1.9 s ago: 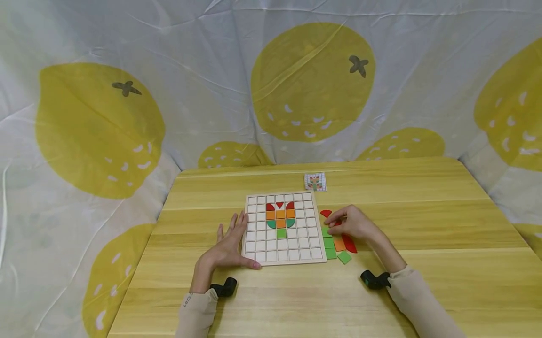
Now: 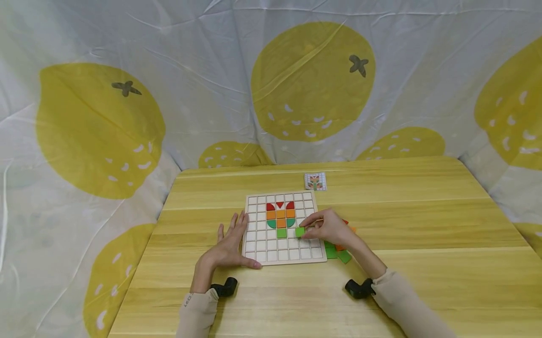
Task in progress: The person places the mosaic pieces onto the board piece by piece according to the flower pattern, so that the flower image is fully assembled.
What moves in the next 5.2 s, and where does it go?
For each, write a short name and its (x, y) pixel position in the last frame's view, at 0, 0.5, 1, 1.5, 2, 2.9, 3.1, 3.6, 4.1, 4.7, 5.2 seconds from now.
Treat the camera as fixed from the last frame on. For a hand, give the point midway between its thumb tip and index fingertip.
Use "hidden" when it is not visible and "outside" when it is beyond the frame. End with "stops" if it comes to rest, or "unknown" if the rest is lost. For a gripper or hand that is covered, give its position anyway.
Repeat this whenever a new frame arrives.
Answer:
green square tile: (300, 232) (286, 243) stops
red quarter-circle tile: (326, 213) (326, 213) (326, 213) (326, 213) (326, 213) (327, 213) (326, 213) (327, 212) (309, 218) (294, 231) (293, 232)
right hand: (296, 234) (280, 245) (280, 245) (279, 245) (291, 231) (321, 216) (321, 217) (322, 213) (304, 221) (290, 233) (289, 233)

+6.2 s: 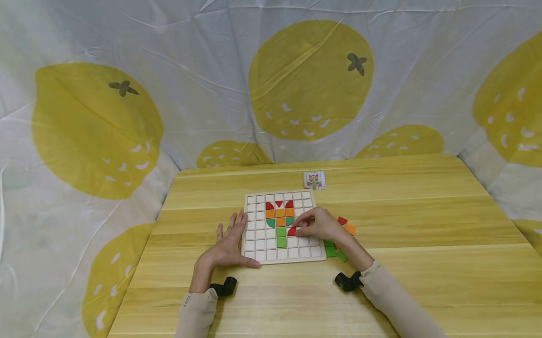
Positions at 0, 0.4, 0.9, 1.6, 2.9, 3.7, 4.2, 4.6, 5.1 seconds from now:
green square tile: (328, 243) (328, 243) (328, 243) (326, 229) (326, 217) (323, 213) (304, 229) stops
orange square tile: (339, 244) (339, 244) (339, 244) (336, 234) stops
right hand: (290, 230) (320, 214) (326, 234) (323, 228) (323, 219) (320, 216) (301, 230) (299, 232) (297, 233)

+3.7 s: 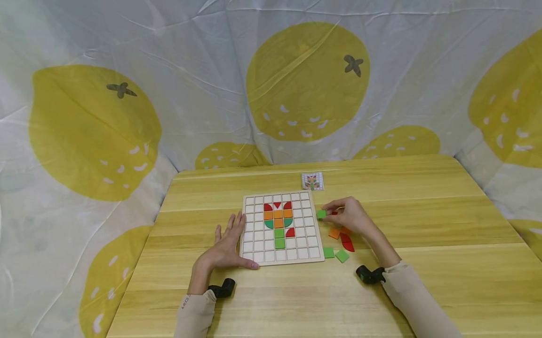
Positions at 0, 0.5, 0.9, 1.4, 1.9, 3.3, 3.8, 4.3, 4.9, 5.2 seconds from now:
green square tile: (321, 214) (302, 229) stops
red quarter-circle tile: (345, 238) (345, 238) (345, 238) (345, 238) (345, 238) (345, 236) (343, 230) (341, 226) stops
right hand: (318, 217) (299, 230) (298, 233) (296, 233) (312, 221) (343, 235) (340, 230) (337, 229) stops

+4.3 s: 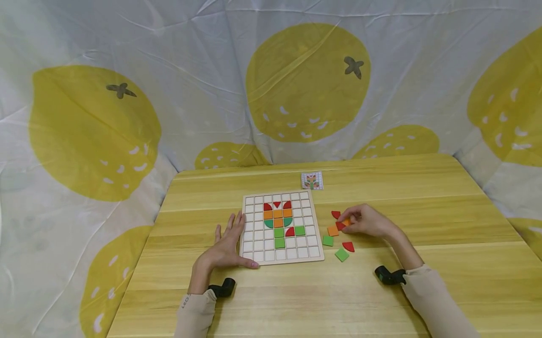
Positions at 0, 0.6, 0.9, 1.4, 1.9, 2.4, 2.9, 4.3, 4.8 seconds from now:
red quarter-circle tile: (340, 225) (341, 224) (342, 222) (346, 221) (347, 221) (343, 215) (322, 223) (300, 239) (300, 240)
orange square tile: (346, 223) (346, 221) (348, 219) (353, 218) hidden hidden hidden (357, 220) (357, 220)
right hand: (336, 228) (335, 227) (336, 224) (341, 224) (340, 225) (336, 219) (317, 226) (297, 242) (302, 232)

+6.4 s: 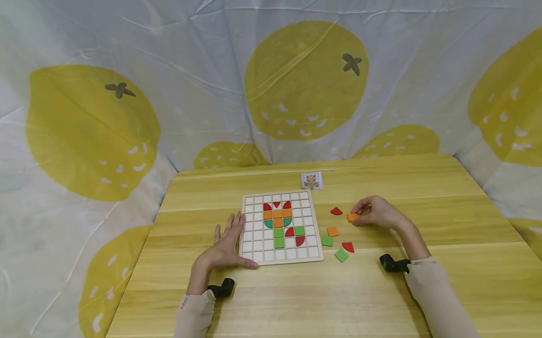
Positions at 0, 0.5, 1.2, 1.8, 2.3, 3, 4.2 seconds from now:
orange square tile: (352, 217) (322, 219) (295, 240) (291, 241) stops
right hand: (347, 219) (317, 221) (289, 242) (287, 243) (285, 243) (329, 212) (332, 216)

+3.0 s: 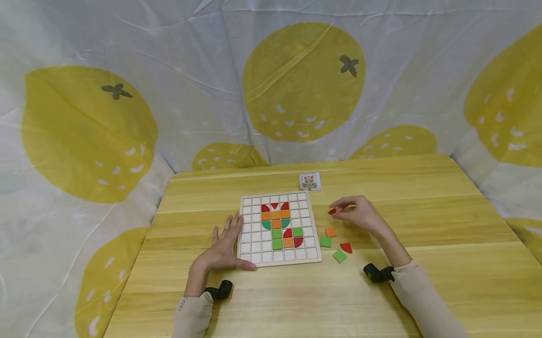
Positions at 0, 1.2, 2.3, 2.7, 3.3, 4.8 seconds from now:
red quarter-circle tile: (333, 211) (333, 213) (329, 219) (328, 218) (321, 219) (291, 224)
right hand: (327, 213) (330, 217) (326, 220) (325, 222) (320, 218) (285, 227)

